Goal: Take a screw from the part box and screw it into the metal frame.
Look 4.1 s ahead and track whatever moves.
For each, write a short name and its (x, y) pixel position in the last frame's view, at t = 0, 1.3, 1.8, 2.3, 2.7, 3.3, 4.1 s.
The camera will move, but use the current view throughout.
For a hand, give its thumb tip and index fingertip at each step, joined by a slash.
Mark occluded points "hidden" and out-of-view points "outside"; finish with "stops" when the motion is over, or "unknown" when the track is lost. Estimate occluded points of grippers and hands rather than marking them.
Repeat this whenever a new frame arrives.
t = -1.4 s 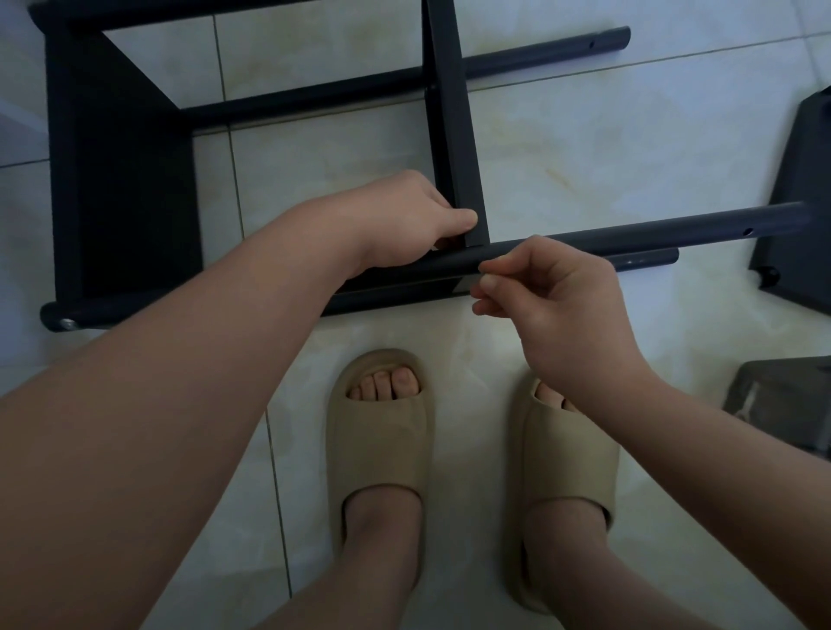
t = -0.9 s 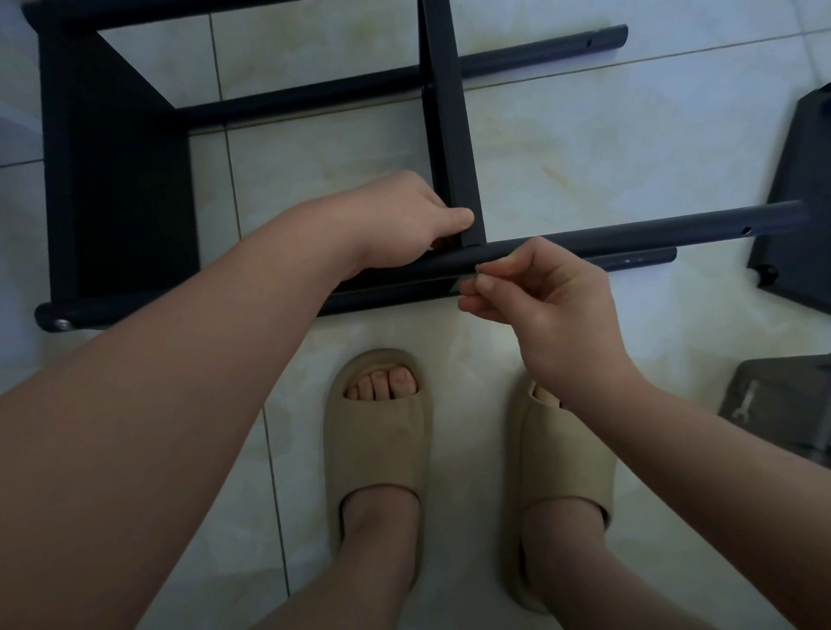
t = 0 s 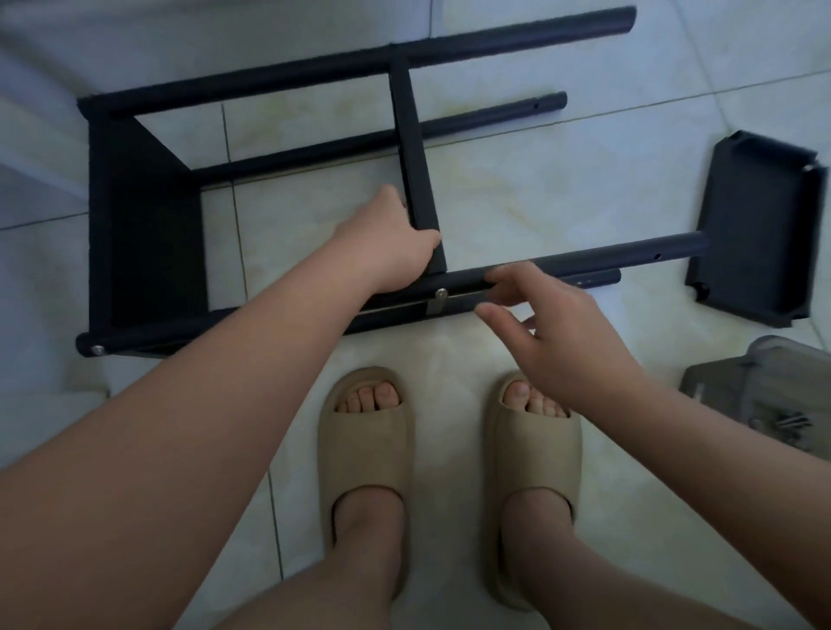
black metal shelf frame: (325, 201) (334, 172) (334, 172) (334, 172) (334, 172) (345, 194) (355, 211)
silver screw: (440, 295) (440, 295) (440, 295) (440, 295) (440, 295) (443, 293) (450, 328)
small metal nut: hidden hidden (775, 419) (789, 267) hidden hidden hidden
left hand: (437, 228)/(404, 205) (745, 421)/(734, 411) (750, 409)/(720, 401) (682, 217)/(711, 289) (442, 179)/(461, 209) (426, 225)/(413, 263) (439, 260)/(434, 302)
right hand: (479, 305)/(484, 282) (717, 423)/(711, 409) (764, 420)/(769, 412) (806, 278)/(809, 263) (516, 208)/(502, 179) (436, 293)/(457, 286) (444, 328)/(465, 317)

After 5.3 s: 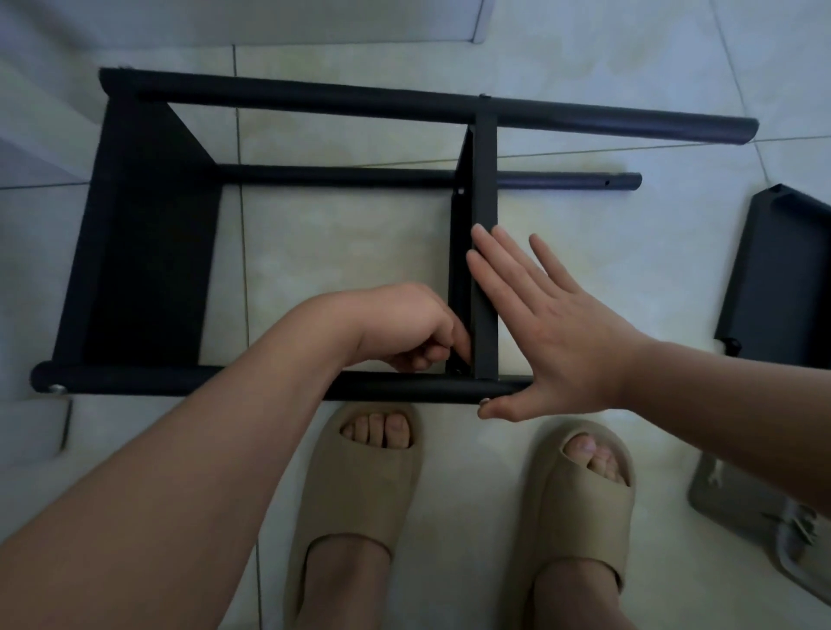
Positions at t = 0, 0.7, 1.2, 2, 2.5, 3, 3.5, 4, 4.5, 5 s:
left hand: (436, 344)/(470, 365) (449, 318)/(458, 319) (463, 319)/(459, 327) (469, 353)/(478, 355) (463, 364)/(473, 363) stops

